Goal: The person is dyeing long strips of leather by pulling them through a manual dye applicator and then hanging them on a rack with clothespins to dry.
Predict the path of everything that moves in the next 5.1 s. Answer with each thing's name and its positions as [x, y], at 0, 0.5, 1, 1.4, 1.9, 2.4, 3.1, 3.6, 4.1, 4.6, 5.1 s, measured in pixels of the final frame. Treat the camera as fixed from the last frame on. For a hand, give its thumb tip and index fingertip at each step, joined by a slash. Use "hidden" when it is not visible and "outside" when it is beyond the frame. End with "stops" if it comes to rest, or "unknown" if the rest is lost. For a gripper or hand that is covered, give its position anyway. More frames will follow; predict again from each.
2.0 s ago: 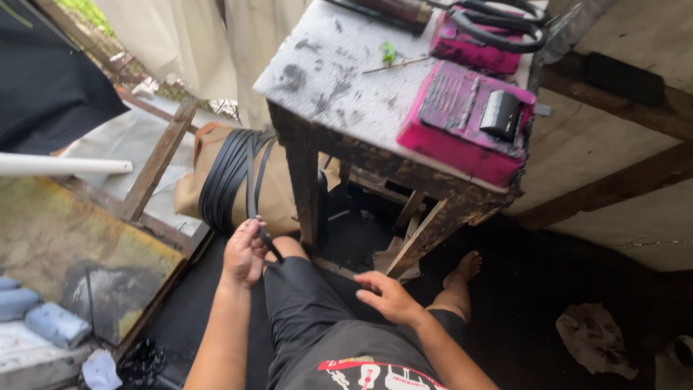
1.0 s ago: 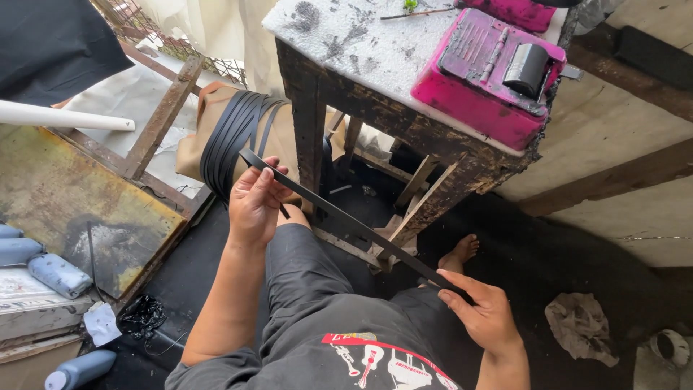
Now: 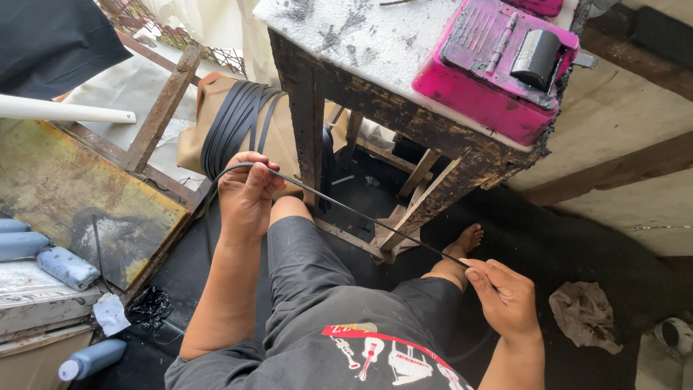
long black leather strip: [309, 190] [294, 186] [355, 238] [420, 241] [383, 153] outside [485, 1] outside outside [497, 28] [567, 60]
left hand: [262, 166]/[265, 162] [192, 147]/[200, 138] [330, 220]/[336, 214] [414, 246]/[415, 239] [334, 159]/[339, 143] outside outside outside outside [462, 2]/[453, 13] [530, 38]/[523, 38]
right hand: [471, 273]/[465, 259] [466, 278]/[467, 260] [452, 264]/[454, 251] [447, 260]/[457, 250] [575, 193]/[574, 180] [635, 74]/[641, 51] [580, 29]/[579, 18] [552, 28]/[540, 19] [537, 39]/[521, 32] [603, 68]/[583, 58] [676, 95]/[661, 90]

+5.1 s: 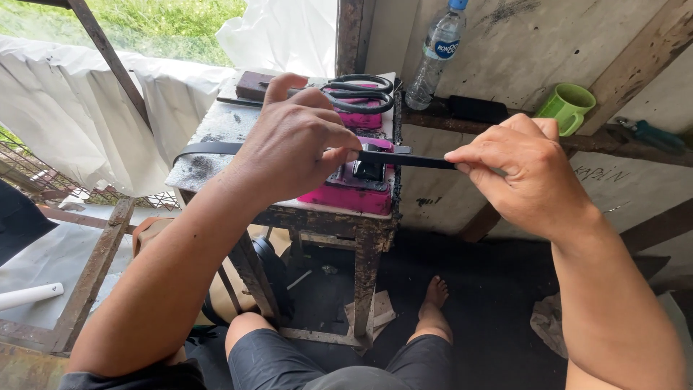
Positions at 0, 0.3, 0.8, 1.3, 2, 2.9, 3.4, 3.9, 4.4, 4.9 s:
long black leather strip: [390, 159] [400, 158] [214, 147] [321, 151] [375, 156] [374, 152] [330, 151] [378, 156] [406, 158] [373, 153]
left hand: [360, 154]/[358, 154] [372, 151]/[370, 152] [366, 152]/[366, 148] [292, 150]/[293, 149] [346, 152]/[349, 153] [363, 154]/[359, 150] [294, 151]/[296, 149] [345, 153]/[348, 152] [377, 152]/[373, 158] [347, 157]/[346, 149]
right hand: [462, 161]/[450, 163] [470, 163]/[461, 160] [397, 146]/[374, 147] [395, 147]/[368, 151] [444, 155]/[421, 159] [406, 143]/[382, 147] [406, 146]/[379, 152] [451, 151]/[427, 158] [472, 163]/[458, 162] [425, 145]/[403, 151]

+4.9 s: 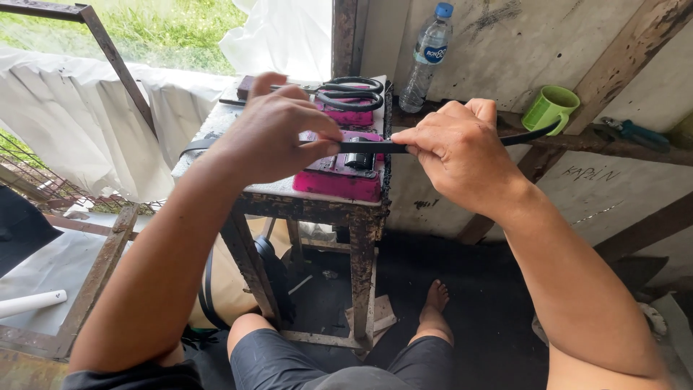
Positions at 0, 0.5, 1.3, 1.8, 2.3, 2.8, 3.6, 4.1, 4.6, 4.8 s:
long black leather strip: [366, 147] [330, 146] [402, 153] [399, 153] [352, 145] [336, 147] [411, 156] [404, 156] [348, 146] [334, 144]
left hand: [341, 151]/[341, 144] [286, 147]/[288, 144] [360, 151]/[361, 149] [366, 146]/[365, 146] [312, 144]/[312, 143] [293, 143]/[292, 147] [365, 150]/[364, 149] [380, 148]/[380, 148] [303, 149]/[305, 146] [279, 145]/[281, 143]
right hand: [414, 139]/[393, 145] [404, 143]/[382, 148] [475, 155]/[457, 155] [448, 147]/[426, 146] [411, 146]/[397, 146] [406, 149]/[390, 149] [474, 163]/[464, 158] [435, 149]/[420, 147] [410, 148]/[398, 146] [400, 148]/[386, 145]

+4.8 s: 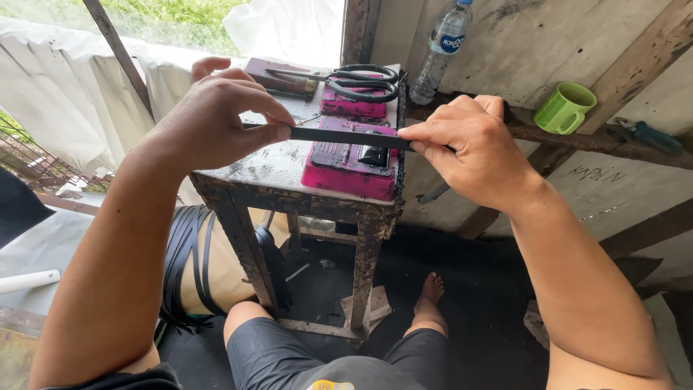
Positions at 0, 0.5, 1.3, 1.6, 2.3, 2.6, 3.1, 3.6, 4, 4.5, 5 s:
long black leather strip: [346, 136] [377, 143] [434, 149] [437, 149] [360, 135] [352, 138] [397, 145] [442, 152] [452, 151] [424, 151] [382, 140]
left hand: [288, 135]/[289, 133] [325, 137]/[322, 140] [379, 138]/[377, 139] [389, 136]/[389, 133] [292, 133]/[293, 129] [281, 133]/[283, 129] [333, 137]/[331, 139] [376, 142]/[374, 142] [379, 138]/[376, 134] [387, 143]/[387, 138] [299, 133]/[299, 135]
right hand: [415, 144]/[401, 140] [449, 146]/[433, 146] [499, 153]/[485, 150] [488, 139]/[462, 142] [427, 141]/[409, 134] [423, 142]/[400, 142] [467, 146]/[445, 148] [504, 156]/[486, 154] [507, 149]/[483, 145] [444, 148]/[425, 140] [429, 144]/[414, 139]

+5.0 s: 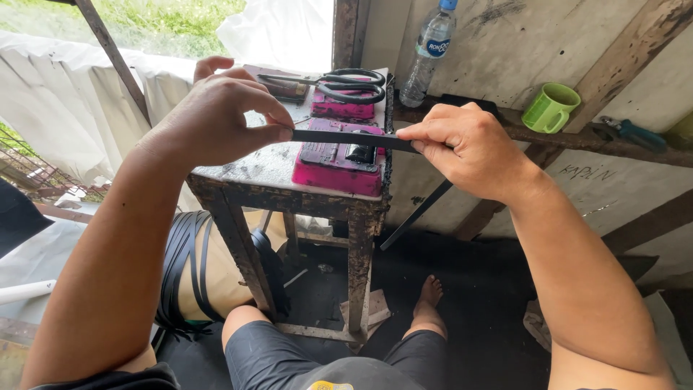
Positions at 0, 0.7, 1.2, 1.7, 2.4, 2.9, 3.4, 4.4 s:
long black leather strip: [368, 140] [399, 146] [443, 154] [468, 157] [399, 142] [375, 144] [425, 150] [479, 163]
left hand: [288, 134]/[288, 136] [330, 139]/[328, 140] [367, 143]/[365, 142] [382, 140]/[379, 141] [321, 140]/[320, 137] [305, 138]/[303, 139] [348, 142]/[347, 138] [386, 140]/[385, 139]
right hand: [413, 142]/[398, 137] [452, 148]/[432, 146] [486, 157]/[471, 152] [487, 144]/[462, 147] [440, 141]/[425, 136] [424, 143]/[403, 140] [465, 150]/[447, 147] [468, 137]/[444, 139]

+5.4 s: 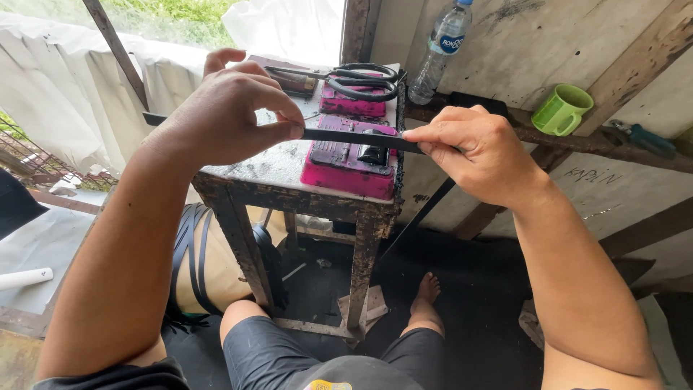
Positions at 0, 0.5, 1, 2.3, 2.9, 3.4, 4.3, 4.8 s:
long black leather strip: [379, 140] [410, 147] [446, 152] [405, 141] [420, 149] [461, 160] [466, 190] [455, 203]
left hand: [302, 133]/[298, 134] [336, 137]/[333, 138] [376, 140]/[373, 143] [328, 136]/[324, 136] [346, 138]/[343, 138] [382, 139]/[376, 139] [344, 131]/[345, 129] [287, 124]/[286, 125]
right hand: [423, 143]/[405, 138] [453, 147]/[436, 143] [485, 155]/[475, 149] [443, 142]/[429, 136] [459, 150]/[447, 144] [490, 162]/[478, 154] [449, 148]/[433, 138] [426, 145]/[411, 140]

